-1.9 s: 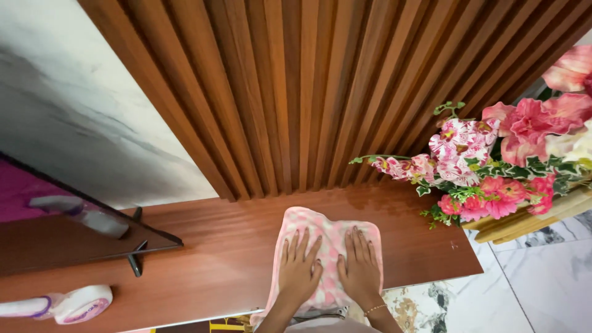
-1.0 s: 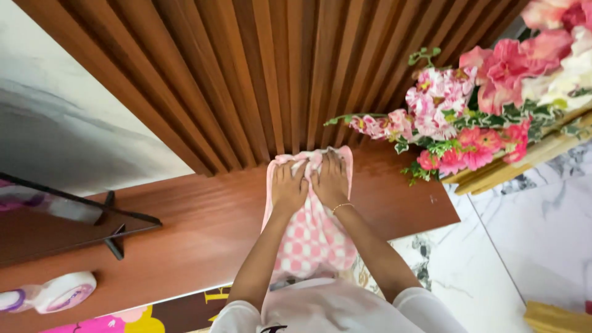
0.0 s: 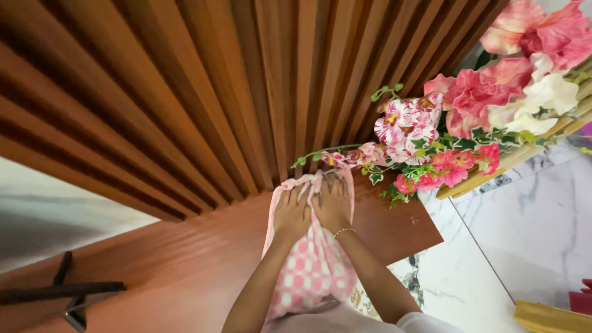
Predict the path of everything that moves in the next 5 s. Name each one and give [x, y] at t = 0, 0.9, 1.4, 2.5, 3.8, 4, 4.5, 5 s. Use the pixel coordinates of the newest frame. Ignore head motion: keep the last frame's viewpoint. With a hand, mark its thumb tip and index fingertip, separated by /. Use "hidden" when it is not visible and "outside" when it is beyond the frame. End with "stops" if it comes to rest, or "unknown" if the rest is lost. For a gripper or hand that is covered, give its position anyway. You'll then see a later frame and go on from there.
pink and white checked towel: [312, 242] [342, 246] [347, 236] [376, 241] [312, 263] [307, 265] [299, 240] [267, 266]
left hand: [308, 205]/[309, 184] [339, 232]/[339, 208] [349, 198]/[349, 175] [376, 238]/[378, 212] [298, 303]/[312, 264] [309, 302]/[306, 256] [309, 243]/[293, 207] [266, 274]/[252, 247]
right hand: [315, 194]/[323, 175] [354, 228]/[372, 207] [360, 188]/[371, 176] [394, 229]/[421, 215] [321, 266]/[334, 243] [314, 254]/[327, 232] [309, 204]/[320, 186] [273, 259]/[275, 233]

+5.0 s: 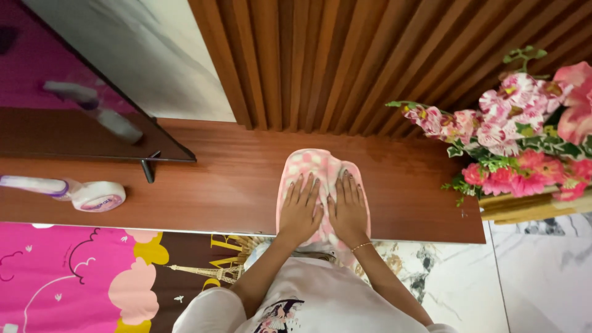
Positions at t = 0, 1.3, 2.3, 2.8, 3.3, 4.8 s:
pink and white checked towel: [323, 202] [287, 198] [242, 200] [233, 211] [230, 200] [220, 197]
left hand: [320, 207]/[316, 180] [282, 187]/[277, 162] [229, 188]/[218, 165] [220, 205]/[206, 185] [199, 168]/[191, 162] [200, 180]/[184, 165]
right hand: [330, 198]/[340, 178] [289, 175]/[294, 153] [237, 175]/[235, 154] [227, 190]/[223, 166] [199, 153]/[195, 133] [215, 165]/[213, 145]

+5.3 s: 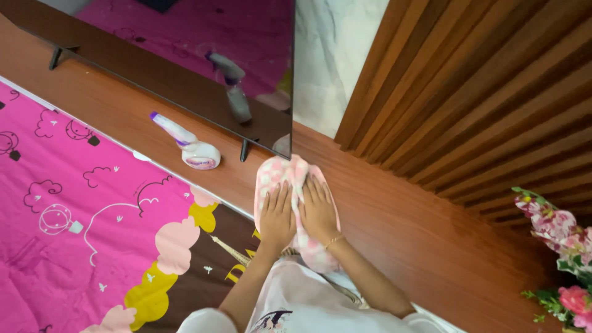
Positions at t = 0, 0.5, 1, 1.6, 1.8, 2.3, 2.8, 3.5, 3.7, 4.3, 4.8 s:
pink and white checked towel: [297, 210] [328, 207] [336, 220] [347, 218] [349, 222] [355, 217] [359, 221] [366, 221] [369, 219] [373, 238] [383, 234]
left hand: [292, 210]/[289, 186] [330, 198]/[328, 174] [335, 221]/[336, 198] [346, 214]/[348, 192] [346, 225]/[348, 201] [361, 203]/[363, 180] [356, 220]/[361, 196] [374, 206]/[378, 184] [378, 201]/[381, 180] [377, 241]/[382, 214] [397, 209]/[399, 188]
right hand: [301, 201]/[305, 180] [340, 192]/[345, 174] [344, 209]/[352, 189] [363, 213]/[370, 196] [366, 223]/[372, 205] [375, 195]/[381, 179] [376, 220]/[390, 199] [388, 202]/[390, 183] [392, 199]/[395, 180] [390, 239]/[395, 219] [419, 197]/[415, 187]

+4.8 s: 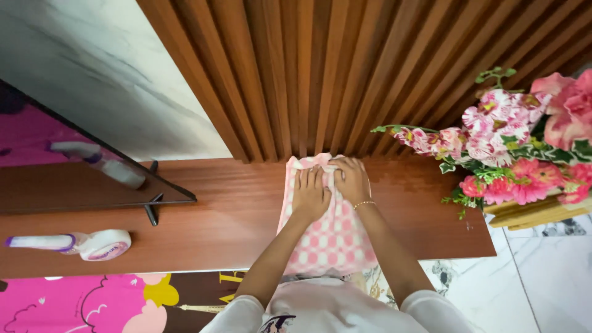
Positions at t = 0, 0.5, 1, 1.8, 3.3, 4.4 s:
pink and white checked towel: [327, 217] [330, 225] [346, 210] [358, 218] [381, 218] [397, 219]
left hand: [327, 188]/[320, 168] [336, 228]/[331, 204] [354, 192]/[348, 167] [361, 223]/[360, 196] [381, 212]/[387, 189] [388, 218]/[396, 196]
right hand: [338, 168]/[331, 161] [348, 222]/[343, 202] [361, 178]/[357, 159] [379, 215]/[381, 195] [401, 209]/[416, 192] [418, 220]/[434, 202]

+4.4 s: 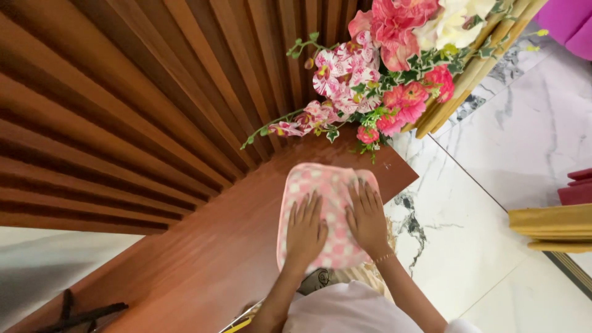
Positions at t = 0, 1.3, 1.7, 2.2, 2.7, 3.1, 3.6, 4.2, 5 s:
pink and white checked towel: [331, 217] [342, 189] [356, 189] [347, 205] [319, 212] [306, 224] [273, 255] [268, 249] [241, 294]
left hand: [324, 221]/[319, 196] [344, 168]/[340, 146] [361, 183]/[362, 159] [345, 206]/[341, 181] [312, 186]/[300, 163] [301, 217]/[288, 193] [269, 258]/[255, 236] [259, 246]/[244, 226] [213, 278]/[194, 260]
right hand: [348, 207]/[352, 184] [361, 164]/[368, 148] [376, 170]/[383, 151] [359, 193]/[370, 172] [318, 177]/[317, 157] [306, 201]/[303, 179] [272, 243]/[263, 222] [261, 229]/[252, 209] [213, 260]/[199, 241]

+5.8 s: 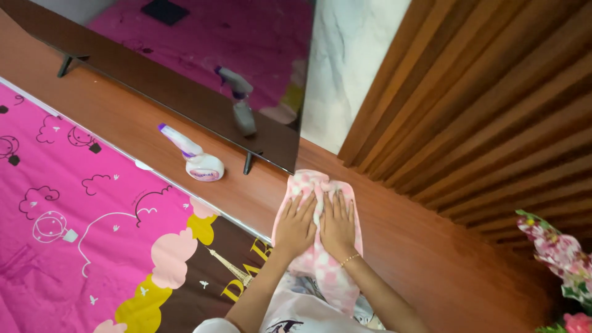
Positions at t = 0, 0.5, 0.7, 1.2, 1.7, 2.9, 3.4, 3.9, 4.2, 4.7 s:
pink and white checked towel: [318, 236] [305, 223] [294, 225] [285, 211] [283, 211] [305, 241] [321, 219] [328, 235] [361, 244] [535, 127]
left hand: [313, 221]/[315, 198] [299, 200]/[296, 180] [288, 216]/[287, 194] [275, 177]/[269, 168] [272, 168]/[265, 157] [302, 250]/[294, 223] [325, 199]/[324, 176] [329, 211]/[329, 202] [374, 202]/[381, 191] outside
right hand: [322, 214]/[327, 193] [309, 195]/[311, 174] [299, 211]/[302, 188] [275, 168]/[283, 153] [280, 156]/[285, 141] [315, 249]/[312, 229] [335, 198]/[336, 182] [349, 215]/[349, 199] [409, 209]/[418, 193] outside

